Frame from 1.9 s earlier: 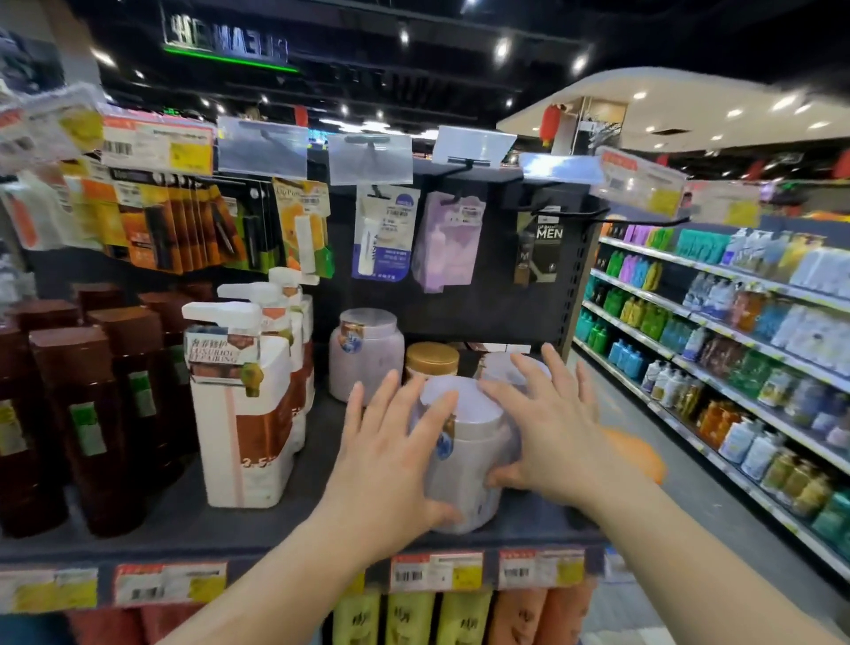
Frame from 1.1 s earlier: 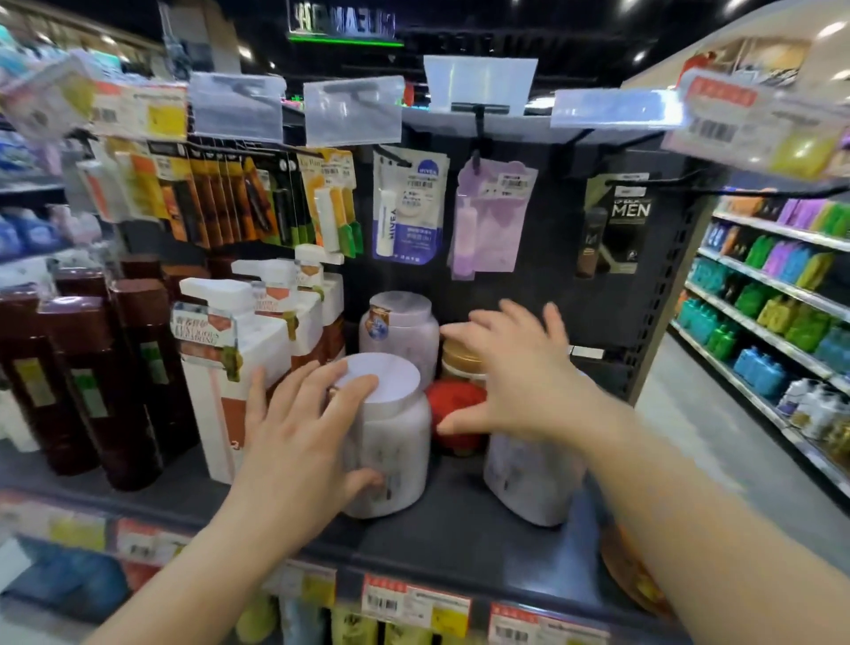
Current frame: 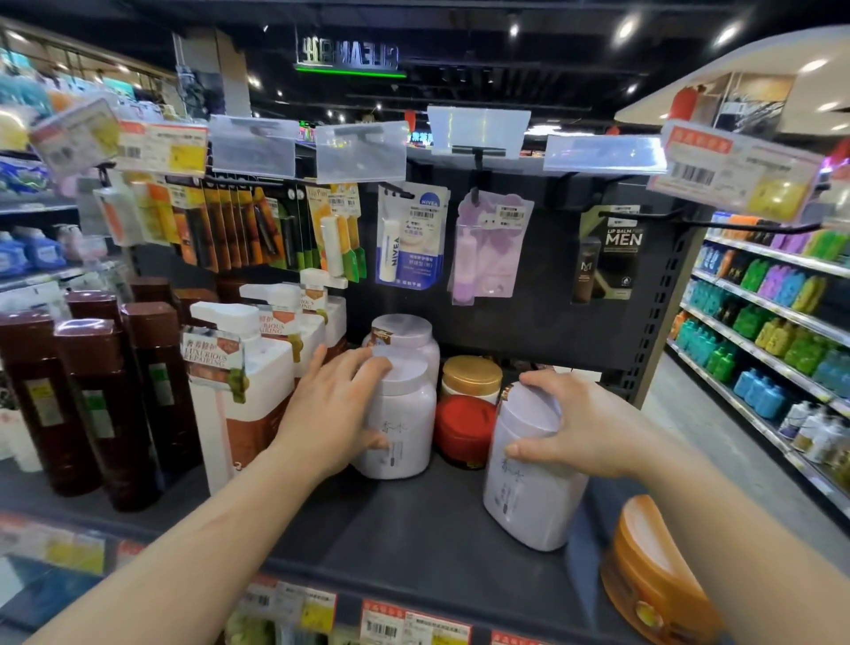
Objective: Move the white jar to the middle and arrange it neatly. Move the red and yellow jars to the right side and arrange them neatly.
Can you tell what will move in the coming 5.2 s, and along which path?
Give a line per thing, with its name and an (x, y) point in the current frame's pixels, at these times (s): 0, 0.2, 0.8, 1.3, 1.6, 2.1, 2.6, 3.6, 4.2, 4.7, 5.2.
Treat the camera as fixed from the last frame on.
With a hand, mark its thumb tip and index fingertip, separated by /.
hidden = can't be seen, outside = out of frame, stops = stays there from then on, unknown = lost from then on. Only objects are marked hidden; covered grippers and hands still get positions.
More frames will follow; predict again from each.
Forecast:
large white jar: (396, 415) (393, 416) (376, 374) (376, 374) (376, 374) (393, 390) (391, 388) (388, 395) stops
large white jar: (535, 465) (525, 467) (369, 491) (357, 474) (353, 467) (359, 468) (360, 469) (340, 461) stops
red VS jar: (465, 430) (465, 430) (465, 430) (465, 430) (465, 430) hidden hidden (524, 458) (590, 458) stops
orange jar: (660, 572) (660, 572) (660, 572) (660, 572) (660, 572) (660, 572) (660, 572) (660, 572) (738, 571) (571, 524) (535, 520)
left hand: (392, 445)/(390, 358) (395, 444)/(391, 352) (380, 514)/(364, 367) (361, 507)/(349, 388) (362, 501)/(343, 385) (367, 496)/(368, 390) (369, 498)/(370, 389) (495, 504)/(478, 403) (751, 644)/(692, 487) (578, 558)/(537, 444) (546, 540)/(523, 427)
right hand: (502, 449)/(516, 368) (492, 458)/(499, 362) (363, 491)/(350, 382) (366, 500)/(365, 400) (367, 485)/(364, 389) (402, 426)/(396, 351) (401, 422)/(396, 350) (527, 485)/(506, 424) (576, 464)/(561, 432) (572, 477)/(561, 436) (570, 483)/(562, 422)

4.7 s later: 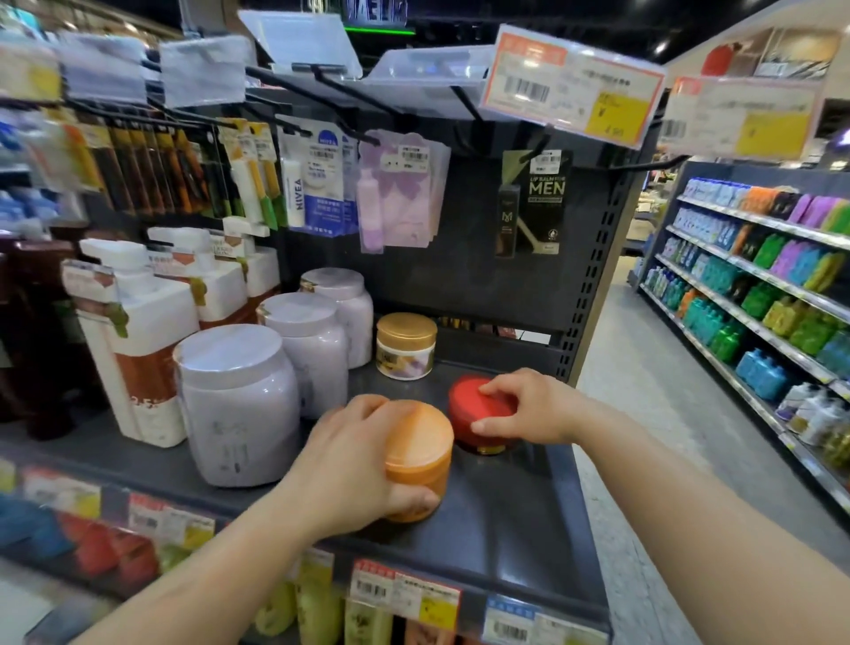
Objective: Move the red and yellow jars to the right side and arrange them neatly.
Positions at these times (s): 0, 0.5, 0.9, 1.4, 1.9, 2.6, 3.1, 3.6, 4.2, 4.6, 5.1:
red VS jar: (483, 414) (482, 414) (493, 433) (509, 455) (512, 457) (512, 457) (512, 457) (508, 466) (526, 522) (540, 503) (547, 500)
orange jar: (409, 459) (377, 454) (361, 450) (364, 447) (367, 445) (362, 448) (359, 452) (361, 451) (363, 453) (344, 453) (344, 453)
gold-lidded Pantene jar: (405, 346) (405, 346) (405, 346) (405, 346) (404, 345) (427, 388) (435, 434) (442, 454) (442, 454) (441, 461) (444, 471)
left hand: (441, 498)/(426, 392) (416, 480)/(415, 374) (400, 468)/(403, 379) (422, 444)/(397, 355) (412, 432)/(380, 346) (407, 426)/(374, 344) (405, 425)/(375, 349) (412, 441)/(395, 358) (390, 468)/(423, 420) (443, 486)/(454, 394) (453, 503)/(452, 399)
right hand: (467, 427)/(477, 391) (467, 433)/(479, 378) (473, 460)/(474, 394) (461, 459)/(460, 376) (401, 363)/(405, 312) (428, 416)/(423, 356) (442, 476)/(433, 398) (468, 501)/(504, 403) (491, 531)/(526, 439) (505, 512)/(558, 449) (537, 518)/(550, 433)

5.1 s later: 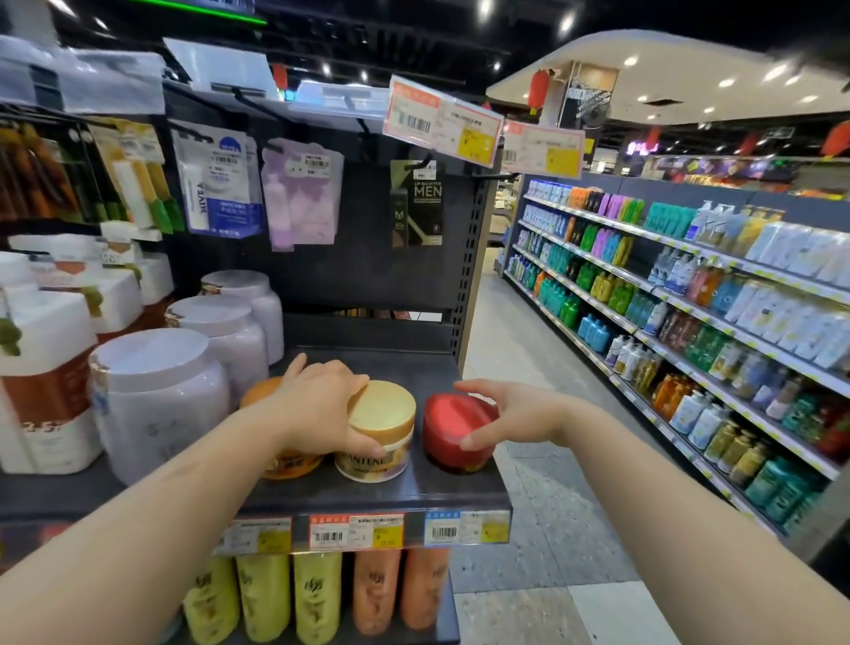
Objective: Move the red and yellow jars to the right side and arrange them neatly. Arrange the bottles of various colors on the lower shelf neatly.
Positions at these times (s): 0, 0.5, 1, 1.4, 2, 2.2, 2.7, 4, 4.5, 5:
white and brown pump bottle: (40, 370) (40, 370) (40, 370) (40, 370) (40, 370) (40, 370) (40, 370) (12, 372) (49, 365) (14, 376)
left hand: (390, 446)/(374, 369) (386, 443)/(370, 370) (383, 447)/(367, 371) (338, 436)/(319, 360) (280, 431)/(283, 401) (277, 435)/(285, 403) (281, 436)/(289, 401) (26, 423)/outside (71, 414)/outside (45, 430)/outside
right hand: (453, 442)/(454, 383) (444, 436)/(440, 388) (437, 441)/(447, 390) (369, 431)/(377, 359) (353, 437)/(358, 368) (356, 438)/(360, 370) (354, 442)/(362, 374) (88, 393)/(170, 316) (75, 389)/(162, 324) (79, 387)/(161, 322)

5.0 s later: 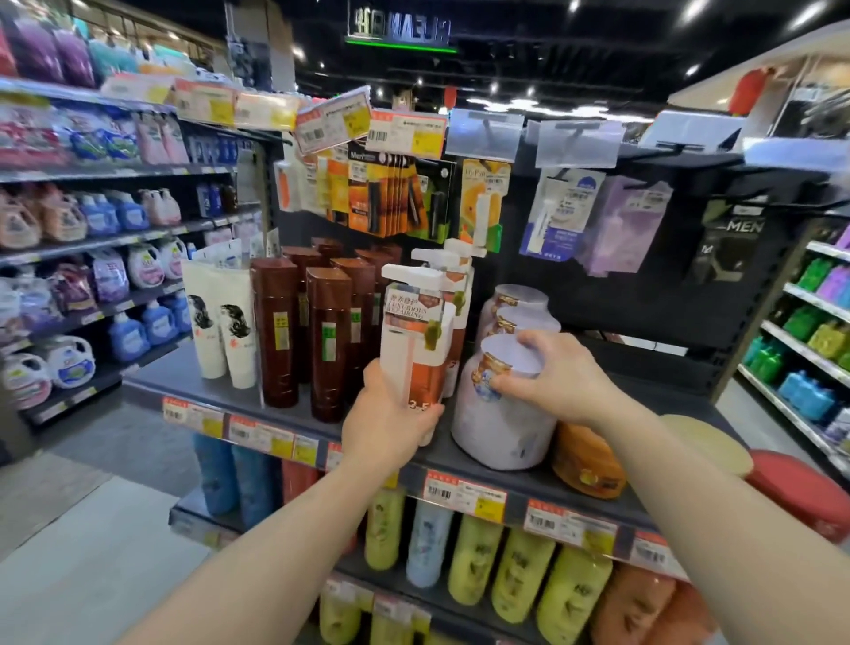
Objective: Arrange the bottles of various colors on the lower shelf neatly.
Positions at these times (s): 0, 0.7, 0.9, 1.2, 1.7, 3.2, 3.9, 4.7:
left hand: (439, 399)/(384, 366) (288, 386)/(257, 364) (276, 382)/(246, 351) (284, 382)/(267, 362) (281, 386)/(271, 374) (136, 492)/(131, 474) (216, 504)/(208, 461) (220, 500)/(217, 472)
right hand: (486, 374)/(516, 329) (331, 406)/(342, 361) (313, 400)/(355, 357) (303, 400)/(353, 377) (309, 396)/(360, 374) (229, 514)/(230, 517) (233, 507)/(276, 471) (239, 510)/(266, 498)

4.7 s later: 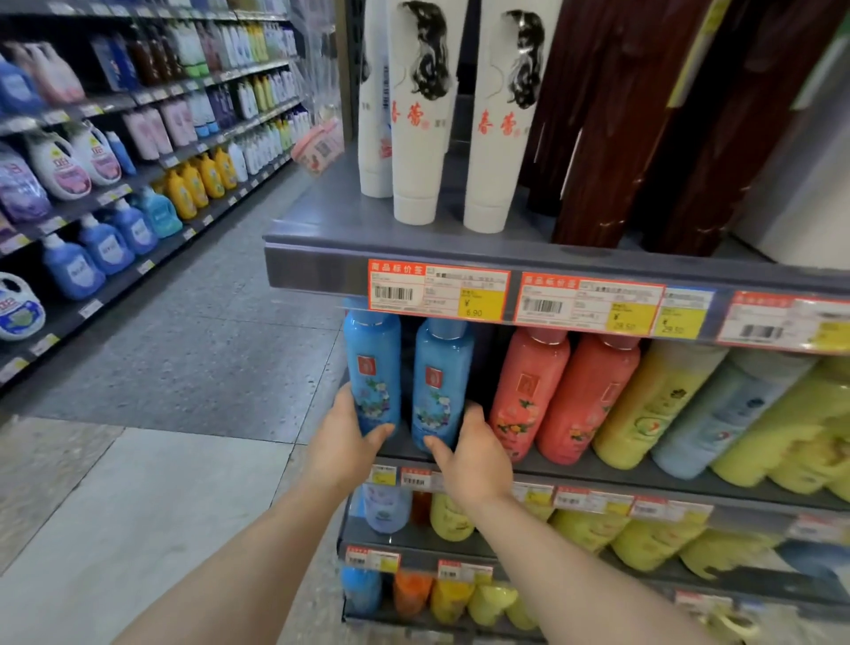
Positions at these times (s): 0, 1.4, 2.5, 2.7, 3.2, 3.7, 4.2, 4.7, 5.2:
yellow shampoo bottle: (653, 404) (653, 404) (633, 409) (638, 410) (666, 413) stops
left hand: (390, 425)/(367, 391) (541, 446)/(506, 410) (646, 447)/(618, 435) (652, 452)/(619, 438) (729, 490)/(657, 451) outside outside outside outside
right hand: (428, 433)/(454, 412) (557, 452)/(592, 416) (689, 452)/(715, 436) (688, 459)/(717, 439) (815, 495)/(831, 473) outside outside outside outside

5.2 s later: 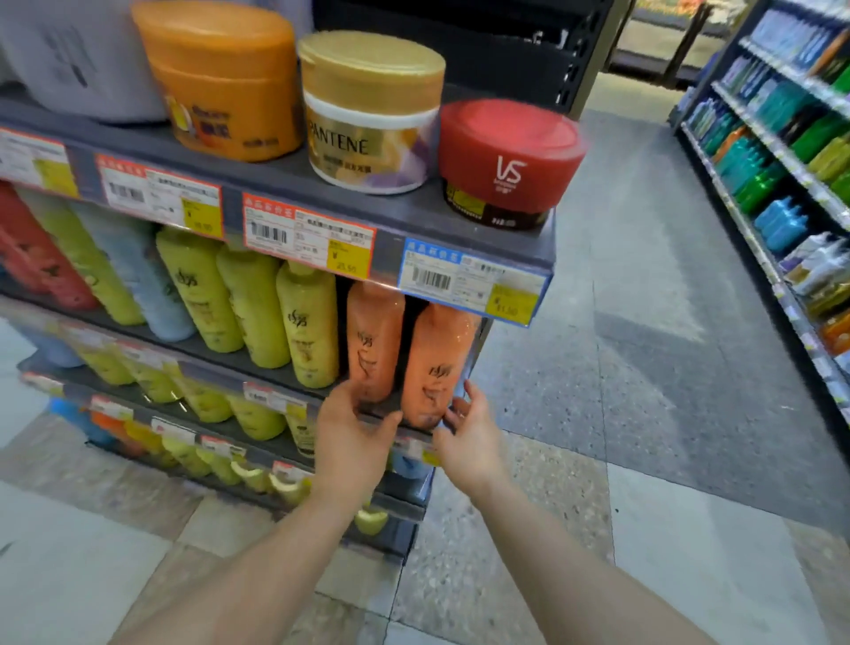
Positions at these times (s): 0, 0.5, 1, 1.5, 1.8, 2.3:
left hand: (398, 414)/(376, 384) (444, 407)/(427, 385) (440, 403)/(428, 383) (394, 385)/(365, 365) stops
right hand: (440, 428)/(465, 383) (443, 368)/(473, 328) (450, 358)/(468, 326) (449, 417)/(456, 390) (426, 417)/(449, 385) (414, 413)/(440, 377)

